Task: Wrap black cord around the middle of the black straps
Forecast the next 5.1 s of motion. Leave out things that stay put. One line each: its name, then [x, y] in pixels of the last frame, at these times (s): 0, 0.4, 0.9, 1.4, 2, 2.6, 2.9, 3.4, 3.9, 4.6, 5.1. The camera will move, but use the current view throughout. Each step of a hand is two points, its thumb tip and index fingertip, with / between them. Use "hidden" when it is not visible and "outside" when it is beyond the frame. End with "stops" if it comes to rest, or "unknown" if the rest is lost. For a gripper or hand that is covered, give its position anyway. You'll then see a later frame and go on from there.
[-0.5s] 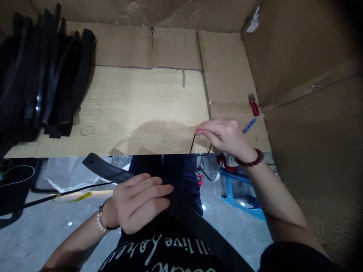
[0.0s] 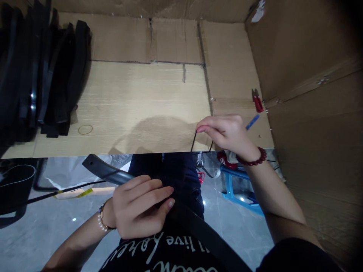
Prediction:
curved black strap: [173, 209] [164, 208] [162, 205] [170, 200] [169, 203] [171, 204] [173, 203] [171, 201] [173, 197] [176, 186] [167, 175]
thin black cord: [194, 141] [186, 158] [166, 188] [174, 192] [170, 192] [170, 189] [171, 188] [170, 186] [173, 180] [179, 171] [172, 173]
left hand: [168, 194]/[169, 205] [165, 199]/[169, 209] [164, 200]/[166, 209] [170, 208]/[170, 192] [163, 206]/[167, 197] [169, 213]/[170, 197] [163, 200]/[171, 196] [164, 199]/[170, 195] [171, 207]/[171, 189] [172, 190]/[175, 176] [167, 176]/[170, 174]
right hand: [197, 127]/[194, 134] [188, 144]/[184, 153] [177, 208]/[160, 198] [172, 200]/[176, 199] [165, 192]/[170, 196] [170, 185]/[171, 192] [169, 186]/[171, 191] [169, 181]/[171, 189] [171, 181]/[174, 184] [175, 175]/[179, 176] [179, 171]/[181, 175]

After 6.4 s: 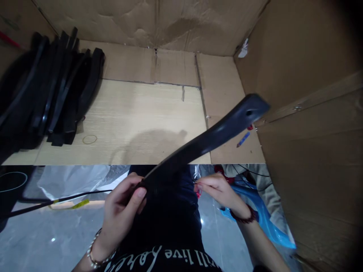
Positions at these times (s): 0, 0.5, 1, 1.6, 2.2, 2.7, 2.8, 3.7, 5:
curved black strap: [149, 181] [180, 233] [163, 198] [147, 181] [174, 228] [148, 181] [146, 181] [166, 231] [156, 195]
thin black cord: [192, 184] [188, 174] [197, 178] [186, 201] [186, 199] [189, 181] [190, 185] [191, 202] [190, 191]
left hand: [140, 188]/[144, 185] [178, 240]/[182, 223] [156, 202]/[160, 198] [139, 188]/[141, 183] [167, 225]/[171, 225] [140, 189]/[142, 183] [139, 188]/[141, 184] [158, 225]/[161, 226] [146, 202]/[152, 196]
right hand: [195, 185]/[193, 194] [190, 163]/[190, 170] [207, 174]/[209, 174] [200, 211]/[203, 209] [185, 192]/[188, 193] [204, 183]/[215, 193] [202, 189]/[211, 197] [188, 196]/[187, 203] [192, 185]/[205, 185]

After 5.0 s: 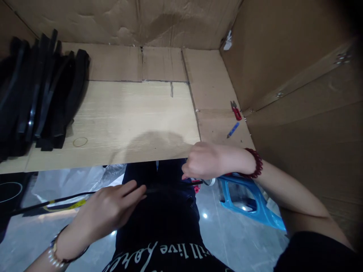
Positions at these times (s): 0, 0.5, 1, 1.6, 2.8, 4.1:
curved black strap: [149, 190] [139, 183] [164, 169] [152, 172] [147, 174] [146, 174]
thin black cord: [181, 183] [175, 179] [176, 136] [160, 142] [155, 172] [157, 172]
left hand: [138, 197]/[145, 191] [133, 190]/[133, 186] [163, 169]/[159, 174] [152, 173]/[149, 168] [147, 178]/[150, 171] [148, 171]/[155, 174]
right hand: [183, 177]/[196, 176] [187, 172]/[183, 182] [186, 132]/[183, 134] [168, 136]/[166, 142] [158, 169]/[155, 174] [163, 171]/[160, 177]

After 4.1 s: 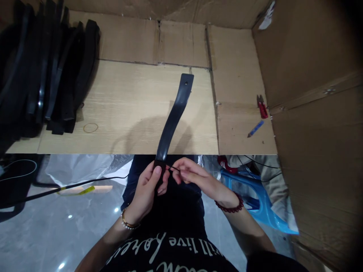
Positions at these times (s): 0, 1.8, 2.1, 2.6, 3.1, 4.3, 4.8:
curved black strap: [159, 168] [177, 186] [182, 202] [172, 188] [174, 181] [164, 186] [184, 167]
thin black cord: [172, 168] [182, 179] [179, 194] [178, 191] [179, 190] [226, 187] [211, 177]
left hand: [162, 165]/[168, 169] [176, 172]/[184, 198] [188, 200]/[183, 216] [171, 191]/[176, 182] [171, 189]/[175, 180] [158, 196]/[163, 184] [173, 175]/[184, 164]
right hand: [179, 168]/[174, 173] [184, 179]/[195, 176] [179, 195]/[199, 192] [189, 194]/[201, 209] [192, 197]/[187, 198] [245, 186]/[250, 188] unknown

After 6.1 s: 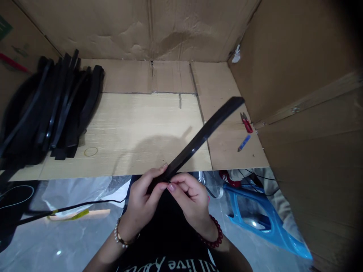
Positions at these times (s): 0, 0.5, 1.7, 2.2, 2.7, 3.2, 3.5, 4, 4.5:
curved black strap: [164, 178] [165, 182] [164, 187] [166, 187] [168, 190] [169, 183] [166, 185] [165, 186] [162, 186]
left hand: [164, 183]/[167, 169] [162, 178]/[169, 178] [172, 196]/[163, 182] [166, 187]/[173, 194] [164, 185]/[174, 194] [164, 190]/[174, 190] [164, 186]/[171, 191] [158, 180]/[172, 191] [170, 195]/[163, 179]
right hand: [167, 186]/[167, 188] [168, 186]/[165, 192] [167, 185]/[161, 179] [168, 181]/[173, 194] [170, 183]/[174, 189] [168, 179]/[166, 181] [167, 177]/[168, 183] [169, 177]/[169, 187] [162, 180]/[160, 178]

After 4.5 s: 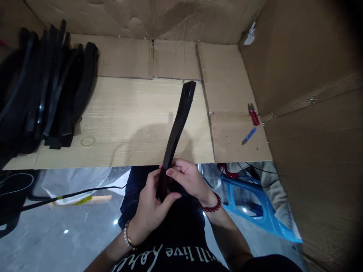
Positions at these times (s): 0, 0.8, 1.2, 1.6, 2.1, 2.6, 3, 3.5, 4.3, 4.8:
left hand: [171, 187]/[164, 170] [164, 176]/[174, 182] [160, 174]/[173, 192] [168, 184]/[176, 180] [167, 182]/[176, 184] [160, 179]/[176, 187] [166, 183]/[171, 179] [174, 182]/[175, 171] [169, 178]/[178, 185] [166, 177]/[160, 172]
right hand: [164, 172]/[161, 170] [168, 172]/[176, 182] [168, 178]/[157, 179] [166, 179]/[158, 176] [166, 172]/[165, 178] [169, 171]/[171, 181] [166, 172]/[157, 174] [168, 174]/[161, 169] [169, 166]/[177, 178] [167, 169]/[167, 179]

